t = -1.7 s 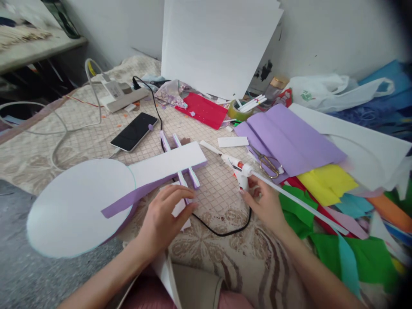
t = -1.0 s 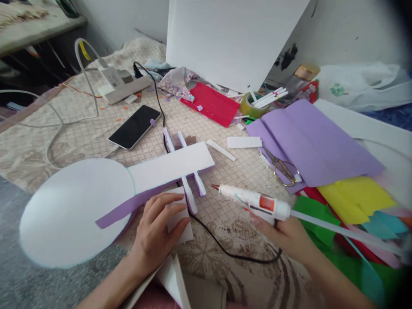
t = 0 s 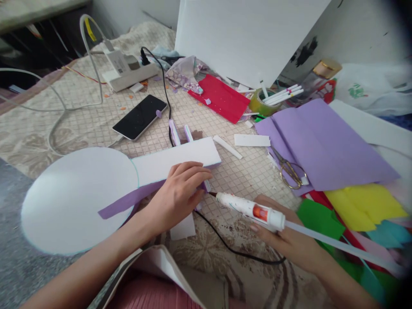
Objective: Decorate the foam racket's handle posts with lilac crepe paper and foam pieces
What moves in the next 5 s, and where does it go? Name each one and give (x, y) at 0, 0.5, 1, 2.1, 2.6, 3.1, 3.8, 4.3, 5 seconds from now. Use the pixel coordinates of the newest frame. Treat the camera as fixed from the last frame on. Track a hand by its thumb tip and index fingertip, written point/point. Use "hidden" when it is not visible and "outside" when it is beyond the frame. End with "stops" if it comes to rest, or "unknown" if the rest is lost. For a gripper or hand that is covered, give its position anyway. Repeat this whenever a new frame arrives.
white foam racket with lilac crepe paper trim: (113, 184) (113, 184) (113, 184) (113, 184) (113, 184) (113, 184) (113, 184) (111, 170) (117, 174)
white hot glue gun: (254, 211) (250, 210) (247, 215) (264, 197) (265, 189) (266, 182) stops
wide white foam rectangle: (183, 225) (183, 225) (183, 225) (183, 225) (183, 225) (180, 214) (225, 219) (222, 208) (221, 206)
left hand: (201, 187)/(213, 180) (197, 186)/(211, 180) (196, 186)/(210, 179) (194, 184)/(208, 177) (168, 191)/(176, 179) (169, 191)/(179, 180) (192, 207)/(201, 193) (199, 168)/(208, 171) (204, 208)/(218, 189)
right hand: (248, 221)/(261, 229) (246, 220)/(259, 229) (247, 222)/(254, 230) (256, 209)/(254, 208) unknown

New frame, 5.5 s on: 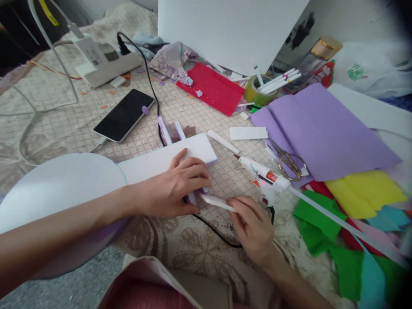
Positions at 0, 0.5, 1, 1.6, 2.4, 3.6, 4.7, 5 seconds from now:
wide white foam rectangle: (221, 203) (222, 210) (223, 208) (219, 210) (225, 205) (226, 209) (233, 206) (230, 208)
left hand: (201, 209)/(214, 190) (202, 202)/(212, 189) (203, 199)/(210, 190) (200, 196)/(211, 190) (203, 199)/(210, 191) (203, 201)/(210, 192) stops
right hand: (235, 210)/(224, 203) (232, 213)/(225, 210) (233, 215)/(226, 210) (231, 218)/(223, 213) (234, 215)/(227, 211) (233, 217)/(227, 215) (238, 215)/(236, 212) (236, 215)/(234, 215)

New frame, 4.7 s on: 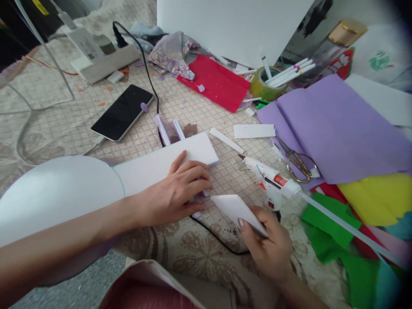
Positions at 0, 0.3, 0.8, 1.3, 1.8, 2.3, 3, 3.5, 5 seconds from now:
wide white foam rectangle: (238, 212) (234, 214) (234, 212) (228, 218) (227, 215) (229, 215) (230, 216) (236, 215) (237, 208)
left hand: (205, 204)/(213, 191) (206, 206)/(213, 190) (206, 206)/(214, 187) (205, 205)/(214, 189) (205, 204)/(213, 191) (206, 205)/(213, 191) (205, 206)/(213, 190) (206, 206)/(213, 187) (189, 191)/(200, 166)
right hand: (242, 220)/(240, 217) (240, 221)/(238, 220) (240, 219)/(237, 216) (233, 223)/(229, 225) (234, 221)/(229, 223) (235, 221)/(230, 222) (237, 224)/(232, 225) (239, 221)/(237, 221) (241, 216)/(240, 213)

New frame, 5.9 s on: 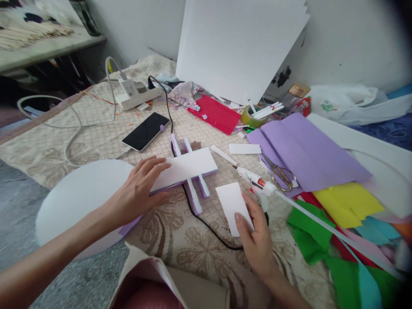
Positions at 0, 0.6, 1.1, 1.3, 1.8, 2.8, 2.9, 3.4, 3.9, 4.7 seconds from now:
white foam racket with lilac crepe paper trim: (109, 189) (106, 193) (121, 212) (125, 214) (125, 205) stops
left hand: (169, 189)/(172, 166) (166, 184)/(171, 159) (173, 172)/(171, 148) (178, 175)/(173, 152) (174, 170)/(181, 152) (210, 185)/(216, 181) (210, 184)/(216, 182) (184, 157)/(188, 153) (182, 151)/(184, 158) (174, 178)/(182, 149)
right hand: (238, 215)/(242, 195) (239, 217)/(234, 203) (236, 219)/(232, 202) stops

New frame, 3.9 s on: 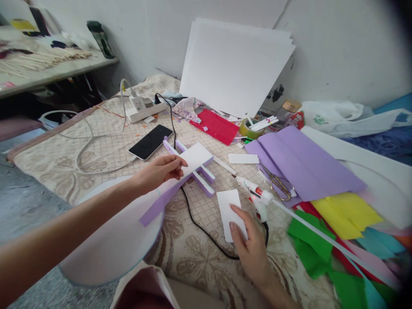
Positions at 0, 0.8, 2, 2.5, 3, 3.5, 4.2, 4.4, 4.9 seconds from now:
white foam racket with lilac crepe paper trim: (131, 210) (130, 210) (141, 205) (169, 199) (183, 192) (190, 192) (184, 190) (185, 191) (188, 188)
wide white foam rectangle: (232, 215) (231, 215) (218, 191) (216, 198) stops
left hand: (184, 161)/(186, 167) (176, 185)/(184, 158) (168, 145)/(175, 145) (181, 153)/(179, 141) (185, 142)/(185, 140) (193, 148)/(178, 125) (191, 116)/(188, 90) (192, 116)/(190, 91) (201, 117)/(202, 92)
right hand: (234, 225)/(231, 209) (234, 225)/(231, 209) (222, 200)/(225, 180) (207, 168)/(202, 151) (191, 138)/(181, 137) (203, 125)/(201, 131) (204, 126)/(200, 119) (203, 142)/(198, 131) (207, 150)/(200, 130)

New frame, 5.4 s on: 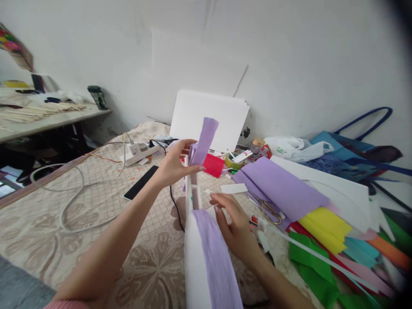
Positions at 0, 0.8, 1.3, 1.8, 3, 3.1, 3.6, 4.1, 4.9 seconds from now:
white hot glue gun: (259, 225) (256, 222) (254, 191) (231, 177) (216, 172) (216, 172) (215, 173) (216, 173) (219, 178)
left hand: (203, 167)/(197, 144) (200, 159)/(198, 148) (198, 157)/(199, 147) stops
right hand: (220, 210)/(210, 197) (248, 232)/(253, 240) (246, 203)/(245, 212) (227, 191)/(223, 193) (214, 184)/(213, 182) (214, 184)/(213, 182) (214, 185)/(217, 188) (214, 185)/(238, 193) (216, 188)/(246, 196)

